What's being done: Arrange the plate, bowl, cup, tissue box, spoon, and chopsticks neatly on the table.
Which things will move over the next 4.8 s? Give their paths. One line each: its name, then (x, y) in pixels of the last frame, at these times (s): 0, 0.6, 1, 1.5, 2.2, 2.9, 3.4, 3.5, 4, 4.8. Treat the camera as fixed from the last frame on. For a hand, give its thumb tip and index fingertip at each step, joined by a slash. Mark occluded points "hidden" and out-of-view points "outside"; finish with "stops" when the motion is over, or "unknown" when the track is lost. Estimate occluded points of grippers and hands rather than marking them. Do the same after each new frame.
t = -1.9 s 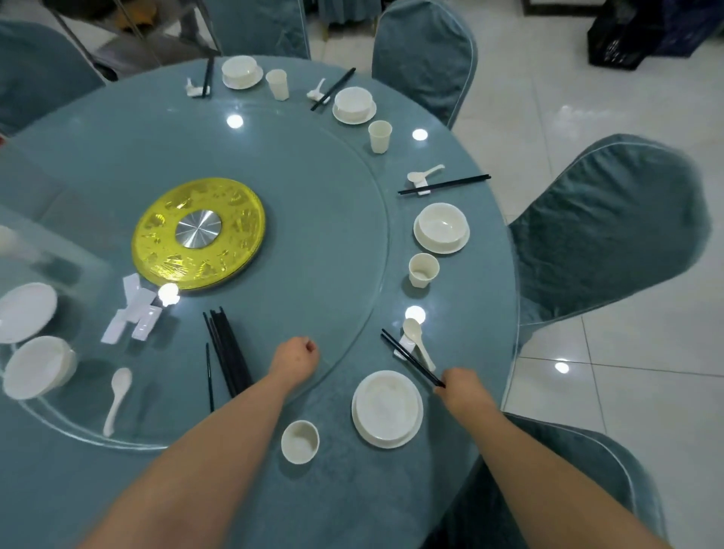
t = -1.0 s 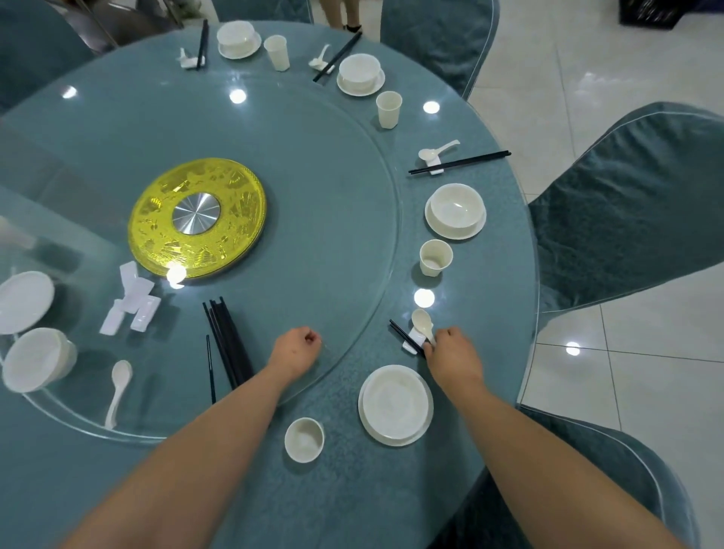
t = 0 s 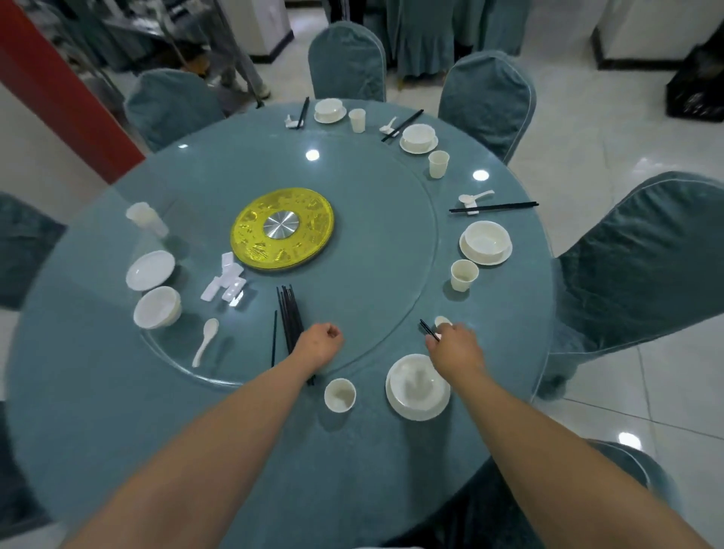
left hand: (340, 337)/(339, 339) (234, 495)/(236, 504) outside outside outside outside outside outside outside (85, 267)/(87, 269)
right hand: (434, 334)/(440, 334) (345, 468)/(352, 473) outside outside outside outside outside outside (62, 420)/(57, 429) (137, 294)/(134, 301)

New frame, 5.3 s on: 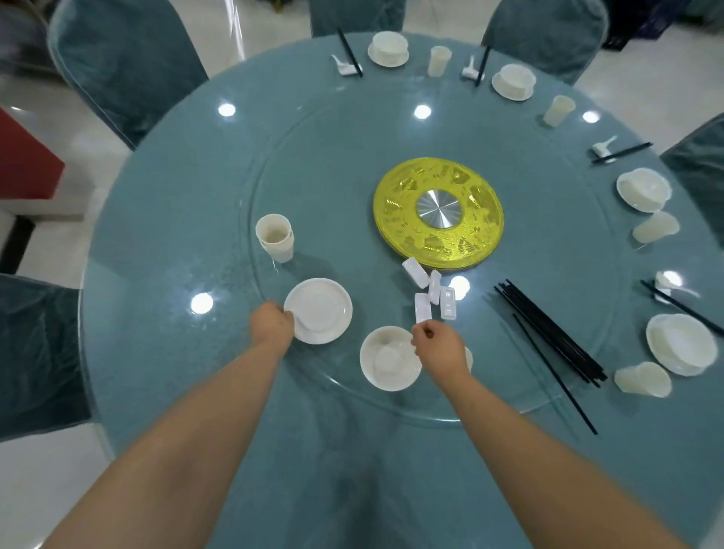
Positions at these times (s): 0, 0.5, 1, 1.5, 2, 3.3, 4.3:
white plate: (318, 310) (318, 310) (316, 309) (304, 304) (443, 404) outside outside
left hand: (286, 316)/(283, 319) (280, 317)/(277, 315) (283, 316)/(276, 315) (275, 304)/(270, 304) (386, 378)/(387, 373) (435, 455)/(438, 446) (445, 451)/(442, 440)
right hand: (420, 331)/(412, 339) (422, 336)/(412, 342) (433, 343)/(425, 354) (433, 354)/(424, 364) (478, 404)/(469, 423) outside (566, 501)/(554, 513)

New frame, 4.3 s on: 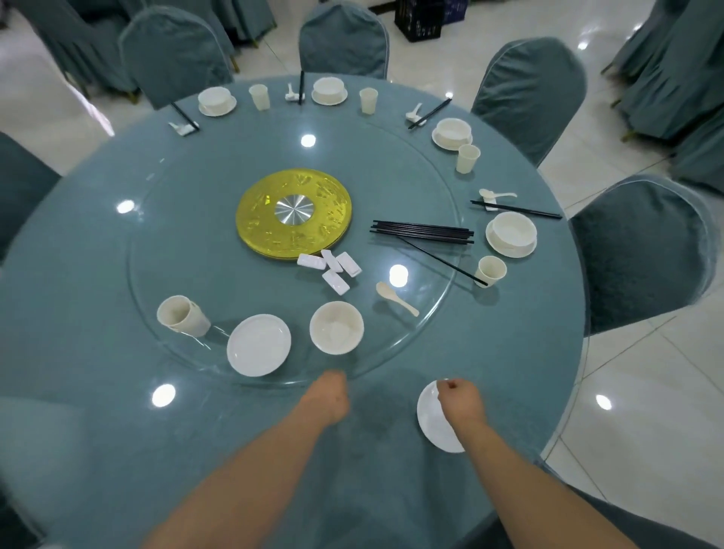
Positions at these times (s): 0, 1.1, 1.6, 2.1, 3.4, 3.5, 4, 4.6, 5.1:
white bowl: (336, 327) (367, 312) (421, 344) (454, 408) (453, 401) stops
white cup: (176, 314) (176, 314) (176, 314) (176, 314) (236, 332) (239, 331) (246, 334) (251, 319) (334, 365)
left hand: (340, 392)/(340, 386) (341, 309)/(342, 311) (393, 330)/(396, 341) (426, 395)/(433, 402) (270, 339)/(243, 313) (270, 341)/(245, 316) (263, 344)/(251, 324) (273, 326)/(250, 298) (355, 374)/(325, 334)
right hand: (444, 385)/(438, 398) (391, 315)/(388, 318) (449, 353)/(442, 356) (488, 422)/(477, 427) (350, 350)/(347, 354) (354, 349)/(349, 354) (367, 347)/(364, 357) (368, 342)/(362, 352) (358, 351)/(352, 363)

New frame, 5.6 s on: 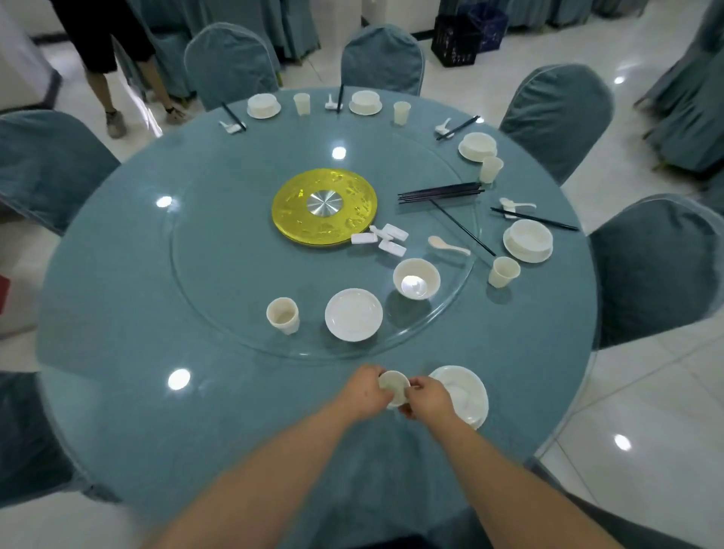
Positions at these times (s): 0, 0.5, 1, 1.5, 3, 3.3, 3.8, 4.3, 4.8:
white cup: (393, 388) (394, 406) stops
small white rectangular chopstick rest: (393, 248) (393, 248) (393, 248) (393, 248) (393, 248) (393, 248) (393, 248) (296, 262) (350, 290)
left hand: (386, 394)/(388, 388) (377, 402)/(381, 404) (322, 372)/(317, 342) (299, 375)/(299, 344) (284, 370)/(276, 346) (268, 363)/(262, 342) (253, 283)/(254, 287) (297, 277)/(297, 275) (304, 278)/(299, 274)
right hand: (408, 397)/(399, 395) (412, 415)/(400, 412) (414, 367)/(406, 368) (380, 354)/(375, 362) (381, 343)/(374, 351) (366, 333)/(365, 341) (341, 300)/(342, 312) (348, 292)/(347, 301) (337, 289)/(336, 297)

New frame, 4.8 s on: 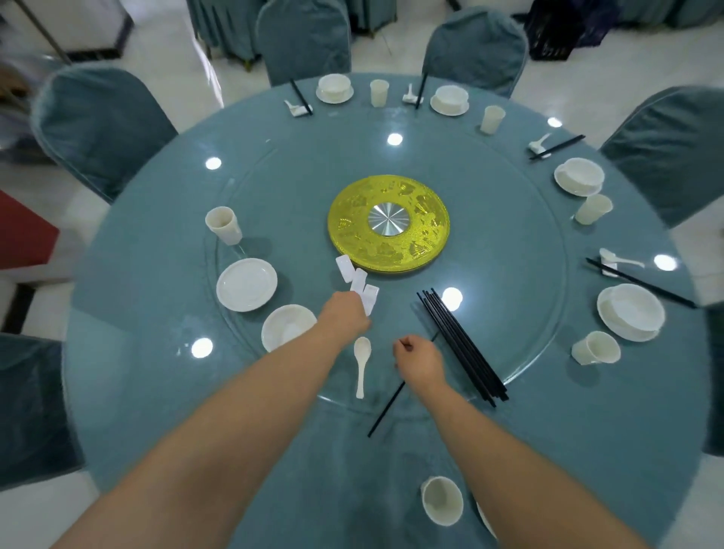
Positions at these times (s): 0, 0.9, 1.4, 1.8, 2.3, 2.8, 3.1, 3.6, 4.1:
small white rectangular chopstick rest: (408, 339) (567, 470) (576, 440) (563, 429) stops
pair of black chopsticks: (400, 388) (400, 388) (400, 388) (400, 388) (400, 388) (400, 361) (397, 355) (417, 370) (472, 400)
left hand: (360, 321)/(355, 314) (549, 465)/(558, 475) (567, 441)/(566, 443) (554, 427)/(550, 432) (501, 377)/(495, 383) (378, 374)/(372, 371) (371, 382)/(373, 379) (410, 368)/(411, 372) (469, 397)/(464, 397)
right hand: (398, 344)/(394, 352) (585, 471)/(578, 469) (583, 454)/(577, 439) (569, 436)/(568, 431) (532, 403)/(530, 400) (448, 374)/(449, 379) (452, 379)/(449, 375) (427, 393)/(432, 398) (481, 429)/(480, 428)

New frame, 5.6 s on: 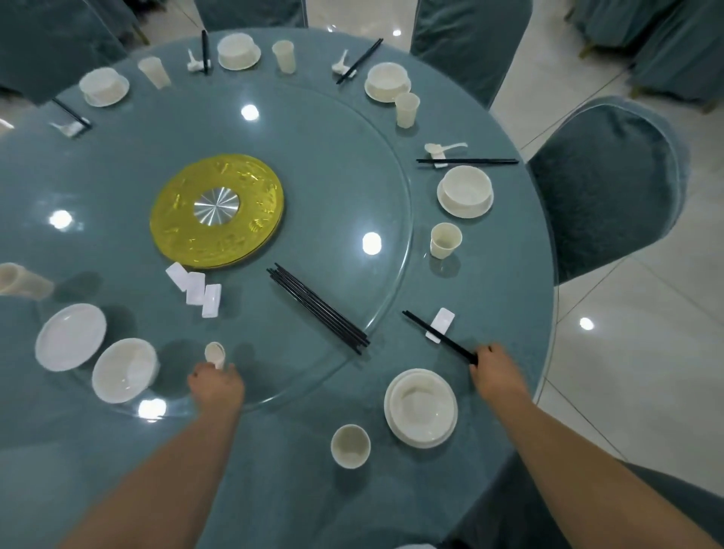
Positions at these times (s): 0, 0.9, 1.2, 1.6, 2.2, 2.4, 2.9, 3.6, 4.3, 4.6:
white soup spoon: (215, 358) (250, 345) (329, 358) (399, 353) (457, 319) (452, 317) (450, 320) (456, 333) stops
left hand: (229, 371)/(218, 382) (251, 363)/(250, 363) (329, 366)/(331, 375) (398, 375)/(396, 368) (332, 351)/(339, 353) (318, 352)/(324, 356) (309, 358)/(318, 358) (280, 435)/(289, 430) outside outside
right hand: (473, 362)/(478, 358) (417, 371)/(421, 374) (355, 381)/(361, 396) (422, 375)/(418, 387) (486, 338)/(478, 344) (478, 334)/(471, 341) (477, 331)/(471, 334) (412, 386)/(404, 394) outside outside

